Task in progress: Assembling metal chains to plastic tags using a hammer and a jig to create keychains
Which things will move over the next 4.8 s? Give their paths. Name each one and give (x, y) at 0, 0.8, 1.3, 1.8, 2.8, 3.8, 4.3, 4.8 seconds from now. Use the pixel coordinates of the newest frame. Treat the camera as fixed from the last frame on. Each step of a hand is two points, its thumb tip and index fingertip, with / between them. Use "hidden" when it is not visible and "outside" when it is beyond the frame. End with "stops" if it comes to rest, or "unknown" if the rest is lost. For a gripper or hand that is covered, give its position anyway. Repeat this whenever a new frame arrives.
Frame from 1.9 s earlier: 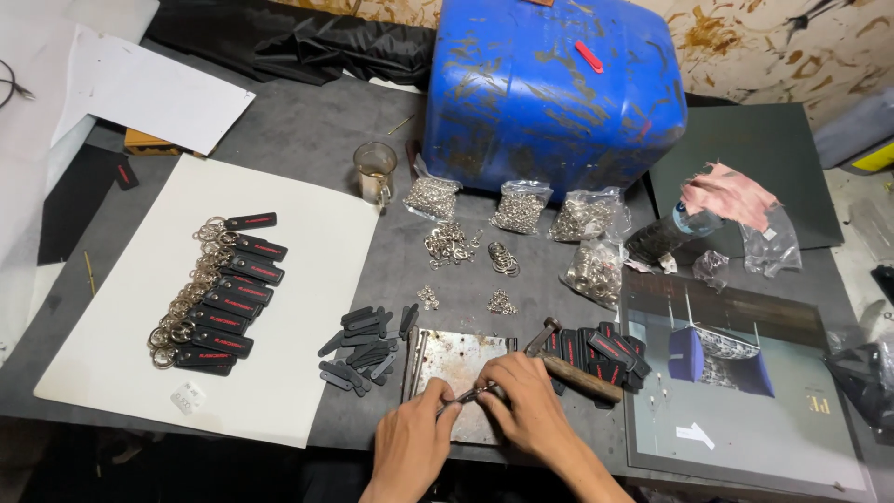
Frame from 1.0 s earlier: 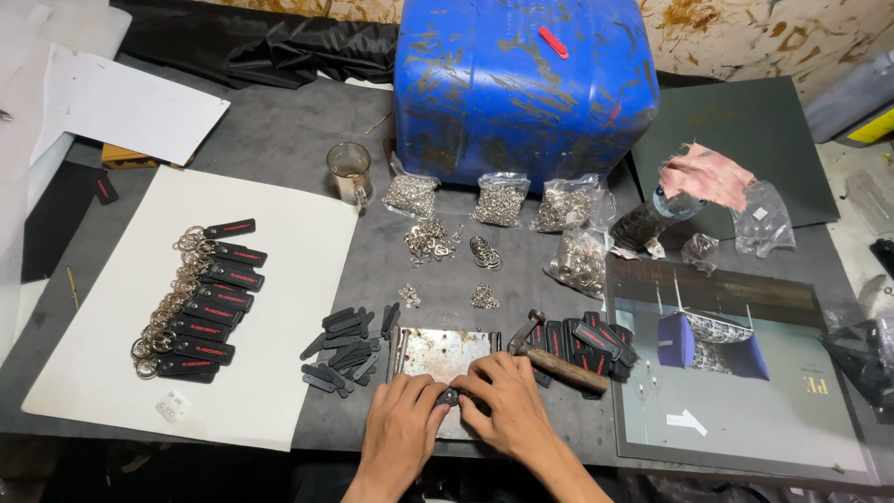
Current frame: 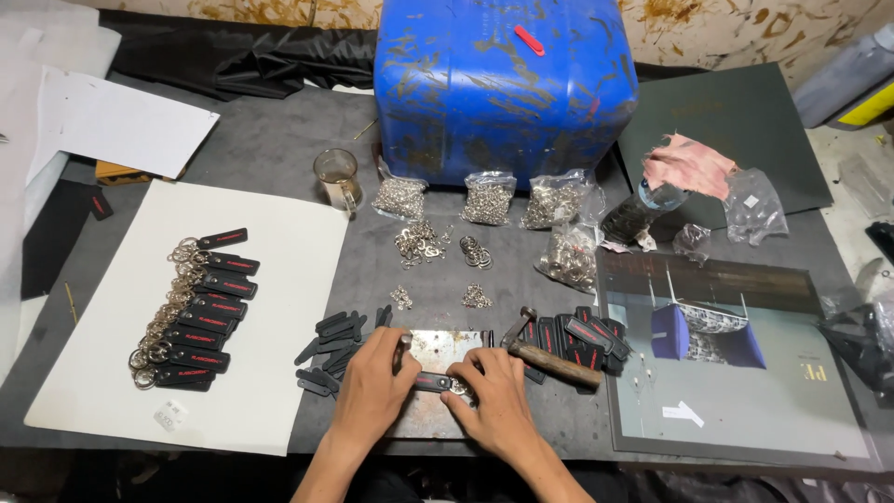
black tag keychain with metal ring: (436, 383) (448, 377) (450, 380) (450, 380) (450, 380) (425, 393) (454, 389) (457, 406)
hammer with wooden handle: (549, 362) (549, 362) (528, 353) (553, 346) (529, 406) (553, 358) stops
thin metal punch rod: (402, 348) (430, 372) (434, 376) (439, 373) (443, 368) (401, 348) (398, 356) (398, 356)
left hand: (405, 358)/(408, 348) (427, 375)/(437, 366) (415, 377)/(436, 381) (415, 383)/(438, 379) (430, 374)/(441, 373) (407, 357)/(391, 332) (448, 397)/(447, 396) (455, 406)/(462, 411)
right hand: (442, 396)/(450, 376) (440, 387)/(442, 366) (520, 371)/(538, 343) (542, 379)/(547, 361) (528, 446)/(533, 432) (445, 387)/(448, 377) (470, 384)/(469, 382) (470, 393)/(463, 390)

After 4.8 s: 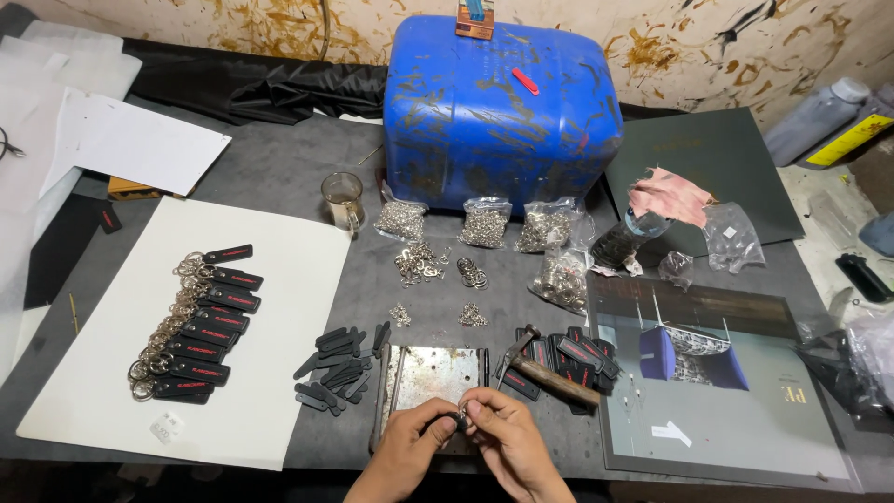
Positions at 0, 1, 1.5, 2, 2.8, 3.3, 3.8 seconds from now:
black tag keychain with metal ring: (455, 421) (440, 417) (401, 410) (342, 383) (244, 258) stops
left hand: (455, 419)/(462, 424) (439, 412)/(451, 409) (380, 389)/(382, 363) (287, 372)/(293, 369) (227, 326)/(231, 314) (367, 373)/(370, 363) (439, 425)/(452, 422)
right hand: (469, 408)/(462, 404) (493, 382)/(473, 369) (418, 426)/(410, 417) (350, 374)/(342, 368) (367, 309)/(361, 303) (446, 397)/(439, 395) (521, 403)/(533, 382)

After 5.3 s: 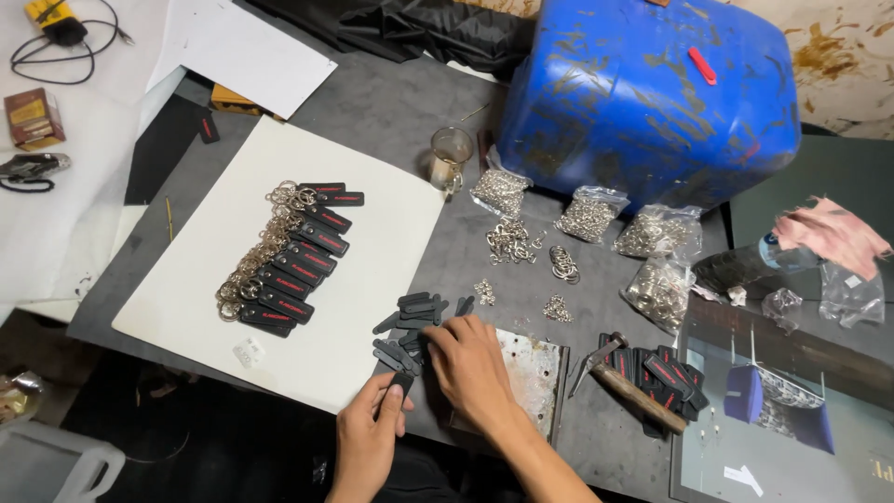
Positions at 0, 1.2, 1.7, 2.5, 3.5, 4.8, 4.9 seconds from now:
black tag with narrow strap: (400, 383) (480, 424) (483, 426) (481, 423) (462, 384) (502, 385) (506, 386)
left hand: (396, 390)/(406, 384) (473, 426)/(485, 419) (485, 430)/(491, 421) (481, 427)/(489, 422) (460, 387)/(465, 383) (501, 388)/(504, 390) (505, 390)/(509, 393)
right hand: (431, 345)/(425, 329) (492, 419)/(490, 417) (501, 423)/(497, 419) (502, 417)/(496, 409) (548, 301)/(537, 299) (561, 396)/(556, 390) (562, 401)/(561, 400)

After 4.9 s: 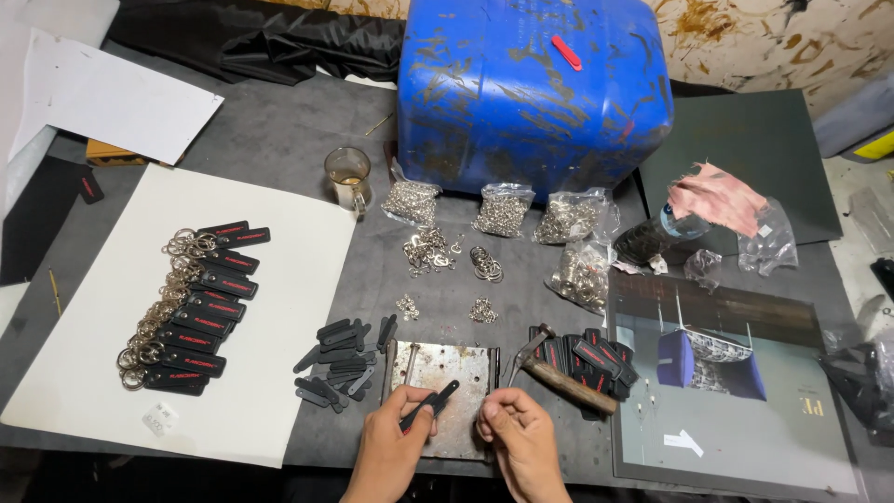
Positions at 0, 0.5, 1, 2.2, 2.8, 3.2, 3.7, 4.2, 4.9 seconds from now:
black tag with narrow strap: (429, 404) (435, 411) (442, 412) (447, 419) (449, 426) (444, 427) (429, 422) (422, 393) (407, 348)
left hand: (428, 408)/(434, 409) (437, 415)/(444, 409) (439, 419)/(444, 411) (441, 423)/(452, 412) (447, 431)/(456, 424) (444, 432)/(451, 432) (431, 423)/(435, 429) (422, 396)/(430, 402) (406, 349)/(414, 356)
right hand: (487, 407)/(488, 406) (452, 419)/(450, 416) (450, 420)/(450, 413) (470, 414)/(466, 402) (470, 414)/(468, 417) (474, 414)/(469, 413) (484, 406)/(475, 403) (496, 339)/(490, 336) (490, 272)/(484, 276)

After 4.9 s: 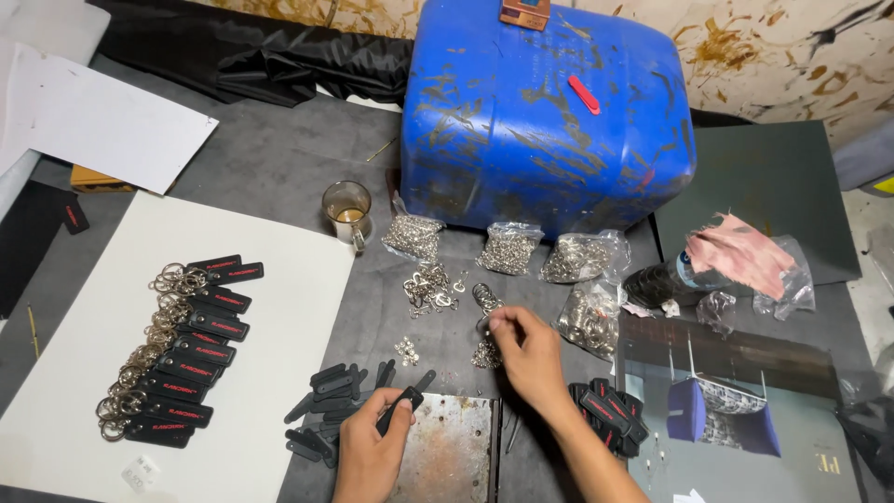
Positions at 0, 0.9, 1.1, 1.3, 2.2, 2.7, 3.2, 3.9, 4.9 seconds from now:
black tag with narrow strap: (405, 401) (387, 413) (396, 422) (407, 436) (435, 468) (437, 497) outside (434, 486) (438, 478)
metal key ring with swivel: (485, 323) (457, 354) (449, 362) (452, 391) (452, 458) hidden hidden hidden (465, 471)
left hand: (405, 403)/(413, 409) (387, 414)/(393, 422) (393, 426)/(399, 437) (404, 440)/(412, 448) (431, 475)/(437, 483) (430, 493)/outside outside (437, 486)/(428, 478) (435, 478)/(421, 478)
right hand: (495, 322)/(489, 324) (454, 314)/(455, 316) (447, 374)/(443, 347) (454, 402)/(451, 389) (464, 454)/(453, 437) (450, 492)/(447, 489) outside/(446, 502) (456, 482)/(446, 480) (430, 378)/(430, 374)

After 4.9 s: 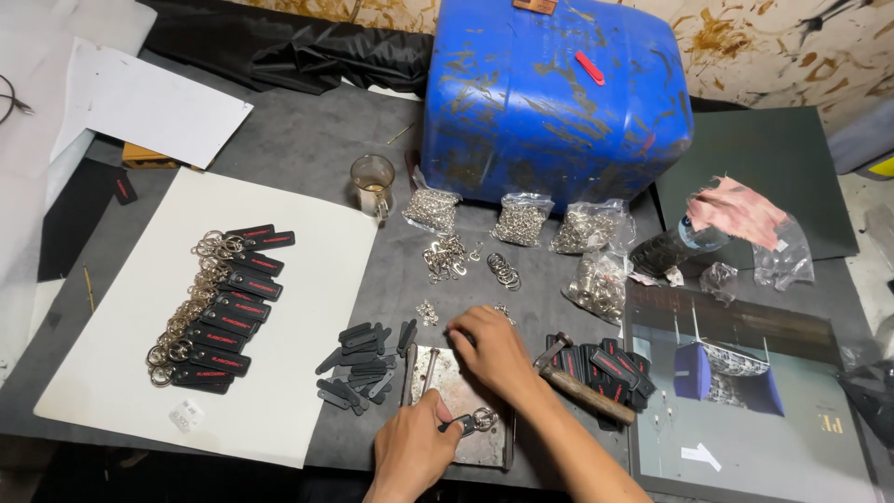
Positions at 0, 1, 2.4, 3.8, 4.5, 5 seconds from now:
left hand: (456, 424)/(442, 425) (456, 424)/(444, 420) (457, 423)/(444, 419) (456, 423)/(446, 413) (450, 440)/(460, 413) (465, 428)/(465, 413)
right hand: (450, 332)/(449, 329) (469, 420)/(471, 420) (467, 423)/(469, 420) (486, 421)/(479, 411) (492, 436)/(485, 420) (481, 434)/(480, 406)

